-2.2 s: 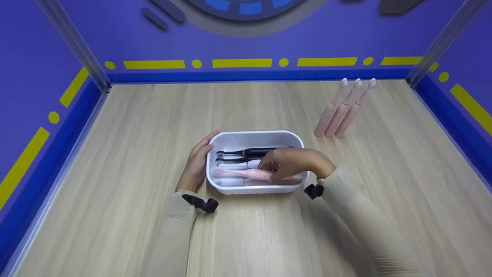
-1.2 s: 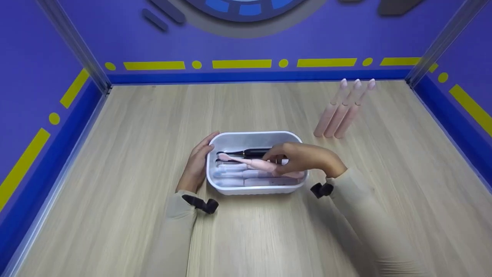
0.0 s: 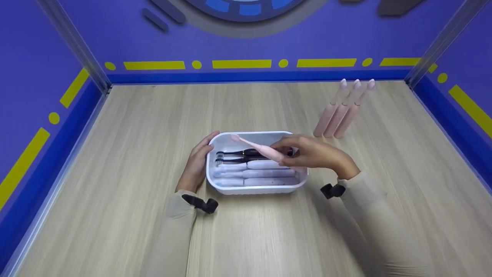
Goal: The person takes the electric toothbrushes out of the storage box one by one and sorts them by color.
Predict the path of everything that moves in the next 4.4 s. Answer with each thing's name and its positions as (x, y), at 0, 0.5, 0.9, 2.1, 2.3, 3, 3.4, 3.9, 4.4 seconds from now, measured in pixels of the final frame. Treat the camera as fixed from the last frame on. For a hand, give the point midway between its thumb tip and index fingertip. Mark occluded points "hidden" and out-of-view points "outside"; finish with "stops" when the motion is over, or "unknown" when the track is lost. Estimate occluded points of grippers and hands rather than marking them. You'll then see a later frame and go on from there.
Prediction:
pink electric toothbrush: (269, 152) (279, 142) (288, 133) (326, 117) (331, 116) (347, 114) (354, 113) (363, 113) (367, 114)
right hand: (278, 160) (286, 151) (294, 142) (328, 127) (333, 125) (346, 122) (353, 121) (360, 121) (363, 121)

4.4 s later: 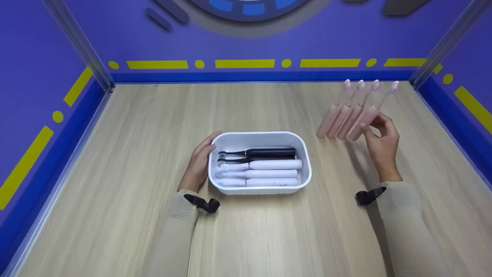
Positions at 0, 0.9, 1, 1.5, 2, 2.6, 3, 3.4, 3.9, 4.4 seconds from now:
right hand: (367, 122) (367, 120) (367, 120) (365, 121) (365, 122) (366, 122) (368, 121) (374, 120) (379, 120) (375, 121)

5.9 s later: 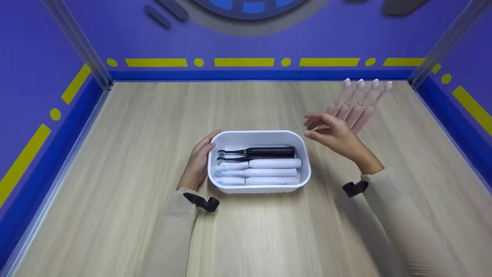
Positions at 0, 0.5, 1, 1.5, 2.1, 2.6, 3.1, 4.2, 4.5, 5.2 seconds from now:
white electric toothbrush: (260, 163) (260, 163) (260, 163) (260, 163) (260, 163) (260, 164) (260, 164) (261, 161) (262, 159) (265, 151)
right hand: (308, 129) (288, 142) (277, 155) (273, 163) (275, 169) (277, 170) (276, 171) (278, 166) (280, 165) (281, 158)

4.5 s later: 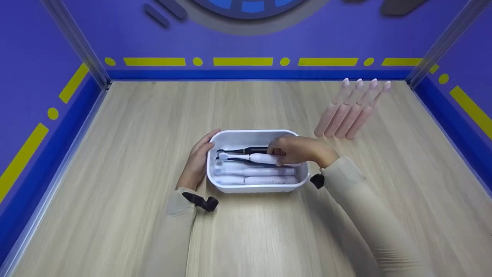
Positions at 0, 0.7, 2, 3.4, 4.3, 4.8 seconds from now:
white electric toothbrush: (261, 158) (264, 151) (281, 135) (301, 128) (318, 122) (329, 119)
right hand: (279, 164) (280, 157) (290, 146) (305, 139) (320, 135) (329, 133)

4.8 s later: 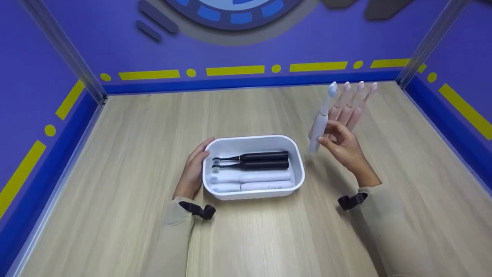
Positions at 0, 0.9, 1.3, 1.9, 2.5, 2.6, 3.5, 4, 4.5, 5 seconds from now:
right hand: (321, 135) (323, 137) (324, 137) (324, 138) (326, 138) (326, 138) (335, 136) (335, 135) (321, 137) (305, 142)

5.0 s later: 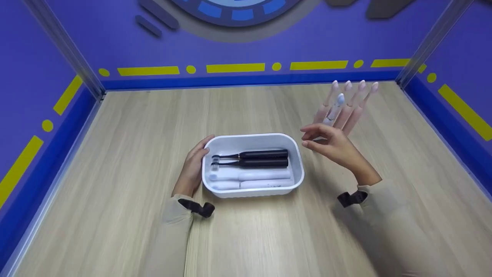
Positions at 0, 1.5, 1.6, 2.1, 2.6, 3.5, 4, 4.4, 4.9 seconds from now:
right hand: (305, 141) (274, 162) (273, 163) (267, 167) (261, 171) (259, 175) (258, 178) stops

